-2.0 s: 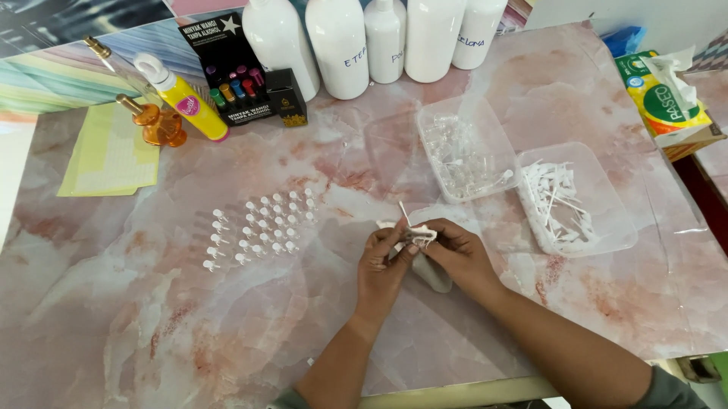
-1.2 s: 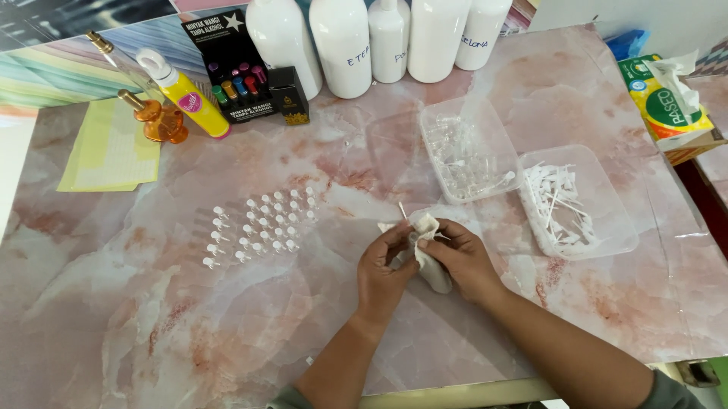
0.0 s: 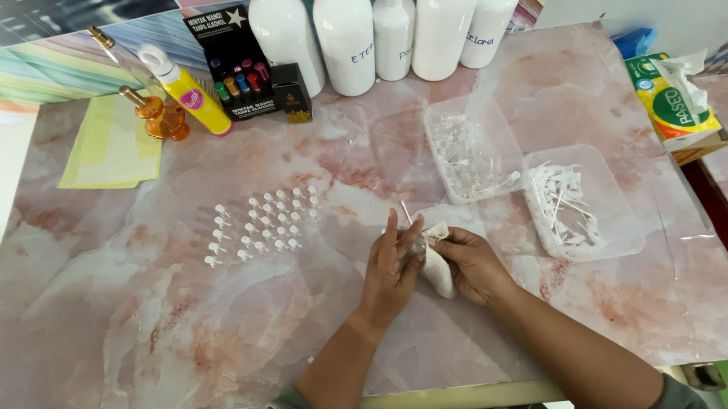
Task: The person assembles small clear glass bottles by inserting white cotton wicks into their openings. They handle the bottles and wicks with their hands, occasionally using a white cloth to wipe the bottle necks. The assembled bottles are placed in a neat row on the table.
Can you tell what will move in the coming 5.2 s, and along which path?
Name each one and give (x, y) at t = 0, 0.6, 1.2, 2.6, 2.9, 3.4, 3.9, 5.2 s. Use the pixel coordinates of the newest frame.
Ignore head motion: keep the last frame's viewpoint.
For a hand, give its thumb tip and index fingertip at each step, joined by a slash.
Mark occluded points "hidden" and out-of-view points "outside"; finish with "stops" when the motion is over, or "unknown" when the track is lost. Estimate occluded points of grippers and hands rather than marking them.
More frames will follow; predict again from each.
white cloth: (437, 264) (435, 266) (469, 245) (514, 241) stops
small clear glass bottle: (416, 245) (416, 246) (399, 240) (409, 241) (409, 241) (409, 241) (409, 241) (401, 247)
left hand: (420, 253)/(390, 212) (416, 255)/(377, 213) (408, 247)/(367, 204) (515, 268)/(498, 220) (613, 195)/(580, 205) (616, 188)/(589, 180) (591, 212)/(576, 186) (411, 255)/(410, 230)
right hand: (426, 240)/(427, 236) (429, 245)/(429, 236) (486, 248)/(466, 225) (520, 218)/(511, 205) (589, 237)/(583, 223) (573, 219)/(585, 220) (580, 221)/(586, 176) (438, 239)/(435, 225)

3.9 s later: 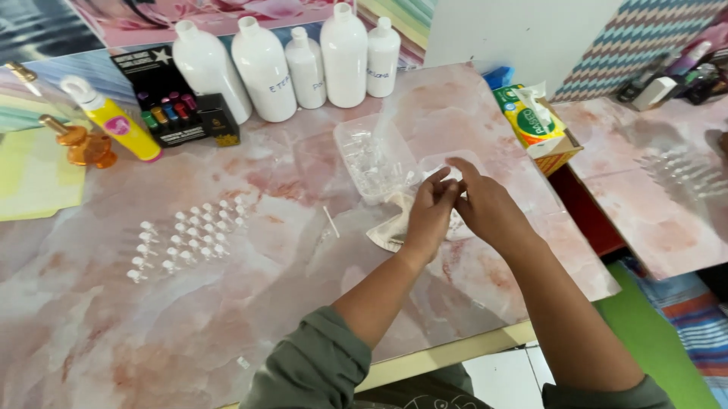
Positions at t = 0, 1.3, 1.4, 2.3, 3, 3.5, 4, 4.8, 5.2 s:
white bottle cap with stem: hidden (341, 225) (331, 229) (330, 232) stops
left hand: (453, 188)/(446, 172) (326, 245)/(324, 223) (326, 248)/(325, 229) (330, 255)/(317, 239) stops
right hand: (452, 199)/(451, 164) (343, 224)/(336, 209) (339, 230)/(332, 214) (339, 240)/(329, 221) (338, 243)/(332, 219) (334, 244)/(334, 232) (339, 240)/(333, 228) (331, 237)/(334, 237) (330, 238)/(333, 238)

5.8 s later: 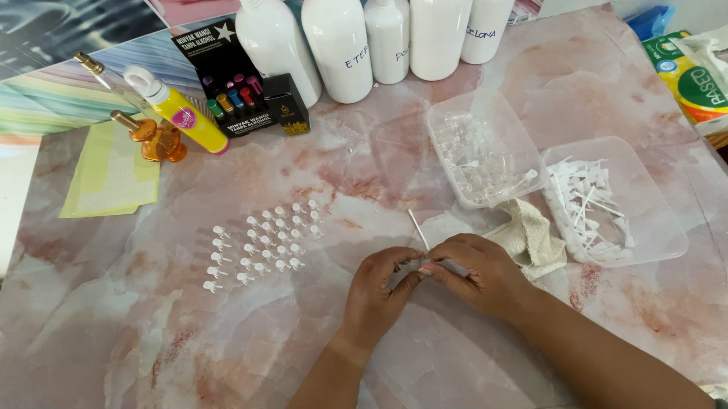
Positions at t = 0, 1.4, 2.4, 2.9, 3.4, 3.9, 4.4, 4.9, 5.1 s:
small clear glass bottle: (414, 265) (420, 267) (419, 266) (421, 260) (402, 265) (324, 252) stops
white bottle cap with stem: hidden (428, 261) (427, 260) (414, 256) (400, 253) (321, 243) stops
left hand: (424, 269)/(420, 257) (422, 273)/(421, 252) (421, 269)/(419, 250) (424, 265)/(417, 245) (406, 271)/(392, 251) (364, 293)/(317, 266) (363, 284)/(316, 262) stops
right hand: (426, 269)/(428, 262) (434, 262)/(436, 257) (435, 265)/(428, 253) (429, 263)/(428, 233) (407, 262)/(409, 241) (321, 257)/(328, 243) (326, 255)/(329, 244) stops

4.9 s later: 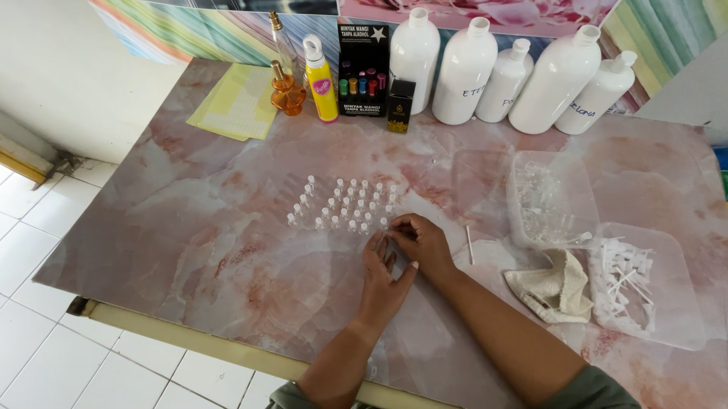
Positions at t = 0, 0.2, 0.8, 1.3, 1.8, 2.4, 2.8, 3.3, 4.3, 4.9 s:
left hand: (417, 264)/(381, 234) (417, 266)/(382, 232) (418, 268)/(381, 229) (419, 268)/(382, 229) (421, 270)/(384, 231) (511, 312)/(493, 252) (517, 319)/(534, 274) (569, 306)/(594, 273) (571, 208)/(548, 182) (570, 231)/(571, 193)
right hand: (389, 233)/(393, 225) (391, 232)/(393, 228) (392, 234)/(391, 229) (398, 228)/(391, 228) (392, 236)/(390, 234) (501, 270)/(502, 253) (521, 296)/(523, 287) (573, 301)/(577, 286) (562, 223)/(556, 217) (570, 203)/(577, 194)

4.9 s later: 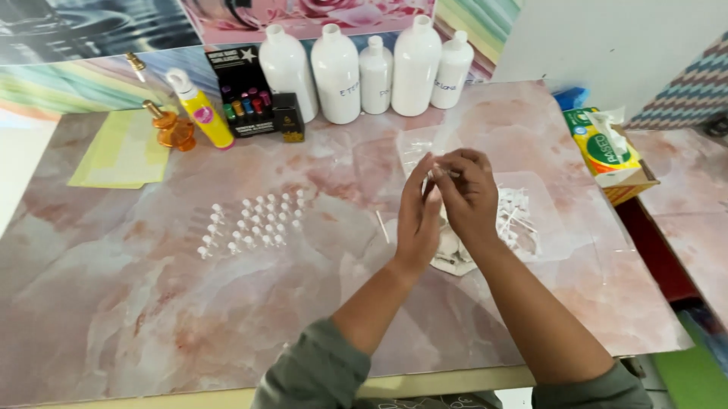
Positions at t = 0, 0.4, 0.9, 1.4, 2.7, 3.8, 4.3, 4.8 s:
small clear glass bottle: (432, 174) (383, 228) (362, 228) (374, 232) (375, 236) stops
left hand: (436, 191)/(430, 159) (389, 236)/(382, 213) (369, 231)/(369, 216) (379, 237)/(376, 223) (382, 241)/(380, 225) stops
right hand: (437, 168)/(440, 159) (385, 218)/(379, 220) (391, 230)/(385, 225) (393, 227)/(386, 227) (383, 237)/(385, 229) stops

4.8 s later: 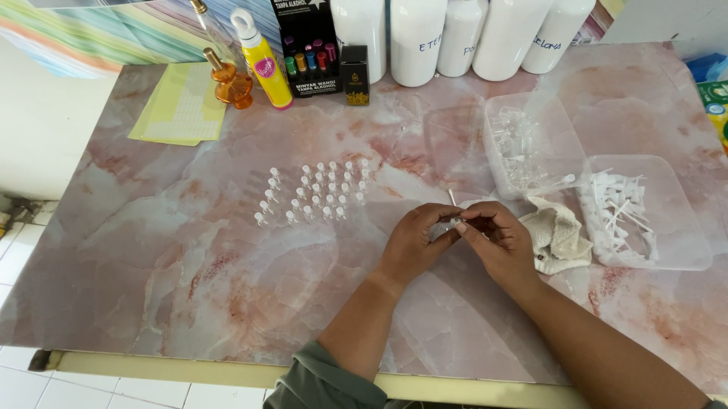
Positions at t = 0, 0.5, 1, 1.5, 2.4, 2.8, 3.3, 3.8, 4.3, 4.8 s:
small clear glass bottle: (450, 224) (451, 223) (450, 223) (417, 200) (428, 200) (425, 203) (428, 211) (447, 215) (455, 212) (450, 217)
white cotton swab: (452, 198) (452, 198) (452, 198) (452, 198) (458, 198) (471, 195) (464, 208) (458, 213) (473, 208) (468, 215)
left hand: (461, 228)/(462, 210) (461, 229)/(462, 210) (463, 231)/(462, 210) (430, 204)/(424, 187) (432, 212)/(425, 190) (409, 196)/(428, 204) (408, 197)/(429, 217) (433, 201)/(443, 214) (460, 222)/(453, 203) (435, 205)/(447, 210)
right hand: (459, 223)/(465, 216) (459, 224)/(464, 217) (461, 222)/(465, 217) (495, 196)/(499, 195) (469, 206)/(469, 204) (486, 203)/(485, 198) (486, 207)/(482, 206) (473, 218)/(468, 213) (482, 205)/(484, 201) (480, 209)/(476, 210)

